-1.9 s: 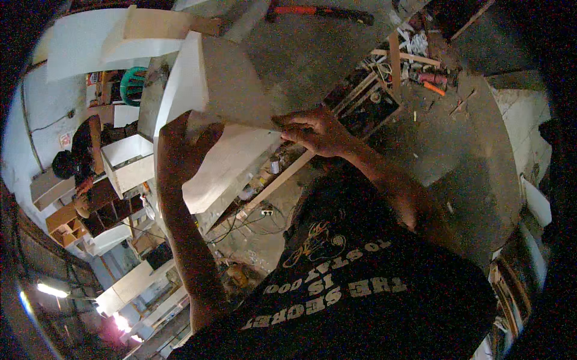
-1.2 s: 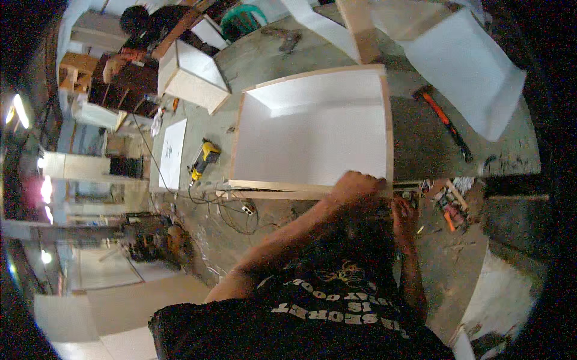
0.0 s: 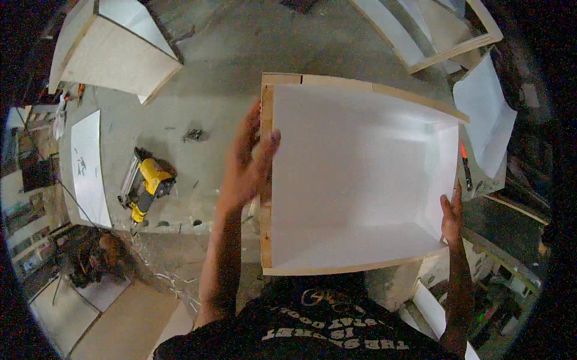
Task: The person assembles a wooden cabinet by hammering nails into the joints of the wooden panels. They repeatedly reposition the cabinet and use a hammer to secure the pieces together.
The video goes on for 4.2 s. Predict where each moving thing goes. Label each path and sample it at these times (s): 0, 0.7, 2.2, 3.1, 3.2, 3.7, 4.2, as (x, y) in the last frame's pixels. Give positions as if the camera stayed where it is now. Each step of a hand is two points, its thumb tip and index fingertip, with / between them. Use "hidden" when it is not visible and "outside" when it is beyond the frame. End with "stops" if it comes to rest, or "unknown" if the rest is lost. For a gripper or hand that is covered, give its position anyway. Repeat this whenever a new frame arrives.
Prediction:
wooden cabinet box with white interior: (359, 177) (362, 172) (366, 149) (372, 155) (370, 153) (382, 160) (382, 149)
left hand: (271, 133)/(257, 106) (275, 79)/(270, 64) (237, 213)/(234, 202) (246, 218)/(245, 193) (250, 219)/(253, 195) (289, 223)/(279, 211) (322, 216)/(296, 207)
right hand: (442, 196)/(456, 179) (441, 195)/(455, 178) (427, 168)/(428, 147) (427, 212)/(427, 194) (429, 202)/(428, 186) (444, 177)/(444, 160) (458, 193)/(462, 186)

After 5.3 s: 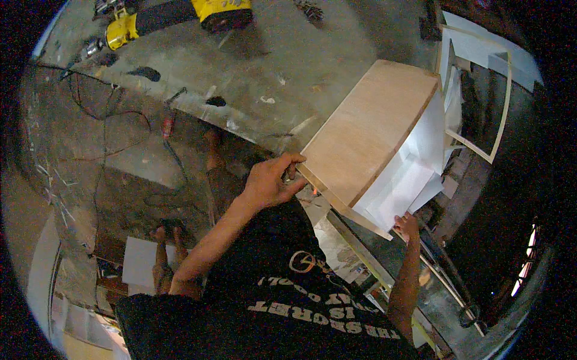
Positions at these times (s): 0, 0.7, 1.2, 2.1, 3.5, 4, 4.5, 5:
wooden cabinet box with white interior: (383, 153) (376, 149) (384, 157) (377, 127) (403, 164) (375, 127) (372, 143) (379, 152)
left hand: (301, 180)/(301, 158) (295, 177)/(291, 151) (278, 157)/(266, 129) (251, 80)/(219, 75) (357, 201)/(362, 193) (288, 32)/(304, 3) (337, 41)/(328, 22) (418, 50)/(406, 36)
right hand: (397, 216)/(398, 212) (391, 210)/(392, 203) (386, 210)/(385, 197) (347, 207)/(360, 194) (346, 190)/(346, 186) (415, 167)/(417, 154) (406, 175)/(399, 165) (400, 181)/(397, 183)

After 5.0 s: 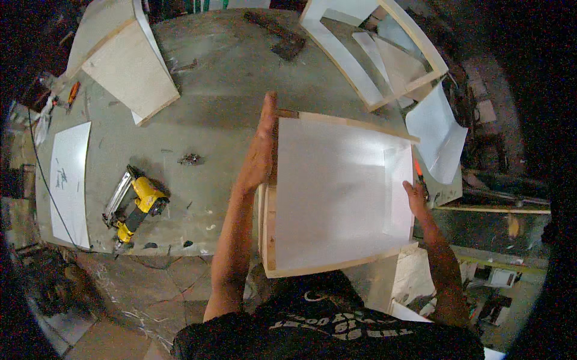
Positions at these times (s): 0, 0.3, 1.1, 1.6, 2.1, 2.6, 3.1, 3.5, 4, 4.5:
wooden cabinet box with white interior: (341, 192) (341, 191) (343, 195) (337, 198) (337, 196) (337, 188) (327, 189) (311, 204) (277, 185) (310, 192)
left hand: (248, 133)/(261, 108) (260, 99)/(287, 94) (261, 102)/(271, 120) (247, 105)/(266, 115) (251, 113)/(261, 113) (252, 243)/(244, 235) (245, 235)/(222, 238) (196, 185)/(181, 171) (246, 93)/(228, 82) (324, 80)/(309, 69)
right hand: (404, 183)/(407, 184) (408, 184)/(410, 178) (405, 184)/(410, 182) (403, 187)/(408, 195) (400, 184)/(402, 192) (393, 178)/(388, 171) (376, 182)/(373, 171) (355, 257)/(360, 233) (377, 250)/(368, 242) (371, 212)/(369, 200)

